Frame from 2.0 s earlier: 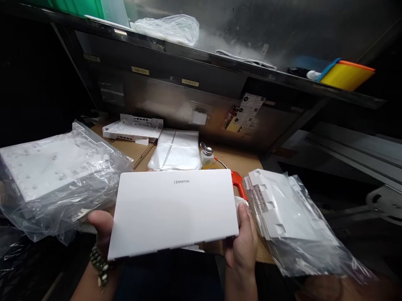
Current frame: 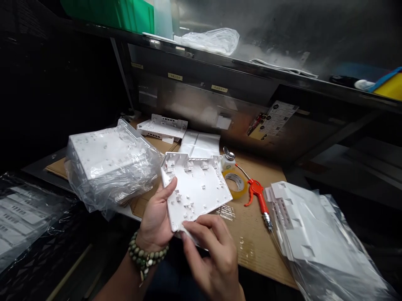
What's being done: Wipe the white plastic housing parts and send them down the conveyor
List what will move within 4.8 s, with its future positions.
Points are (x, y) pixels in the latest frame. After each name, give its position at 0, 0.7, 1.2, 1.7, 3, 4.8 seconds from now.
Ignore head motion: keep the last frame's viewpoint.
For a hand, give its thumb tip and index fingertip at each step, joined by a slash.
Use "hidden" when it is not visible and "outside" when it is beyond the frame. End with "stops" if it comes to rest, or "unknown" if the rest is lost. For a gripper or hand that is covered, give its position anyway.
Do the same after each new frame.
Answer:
white plastic router housing: (196, 191) (167, 192) (175, 201) (183, 211) (224, 193) (89, 258)
small white wiping cloth: (183, 232) (237, 205) (252, 194) (249, 186) (231, 200) (231, 182)
red air blow gun: (257, 192) (257, 192) (257, 192) (257, 192) (257, 192) outside
left hand: (179, 179)/(180, 167) (134, 178)/(148, 175) unknown
right hand: (187, 234)/(183, 225) (245, 210)/(241, 202) (259, 200)/(256, 192) (255, 190)/(251, 185) (246, 210)/(252, 205) outside

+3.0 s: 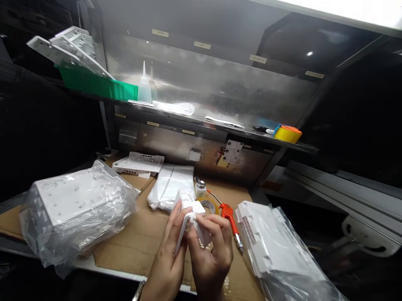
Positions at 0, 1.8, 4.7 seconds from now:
white plastic router housing: (187, 216) outside (193, 254)
small white wiping cloth: (192, 220) (204, 209) (204, 209)
red air blow gun: (228, 214) outside hidden
left hand: (184, 234)/(185, 208) outside (135, 235)/(125, 234)
right hand: (198, 224)/(200, 218) outside (240, 271)/(241, 251)

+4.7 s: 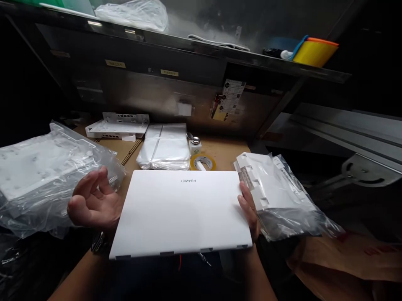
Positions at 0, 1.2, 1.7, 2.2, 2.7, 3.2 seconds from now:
white plastic router housing: (182, 212) (193, 215) (227, 199) (229, 201) (230, 202) (174, 202)
left hand: (110, 201)/(71, 206) (170, 183)/(173, 178) (165, 153)/(162, 149) (171, 156)/(171, 152) (167, 151)/(162, 148) (177, 162)/(170, 152)
right hand: (239, 217)/(240, 201) (230, 219)/(219, 213) (257, 205)/(248, 202) (255, 208)/(248, 207) (261, 209)/(243, 205) (209, 174)/(195, 176)

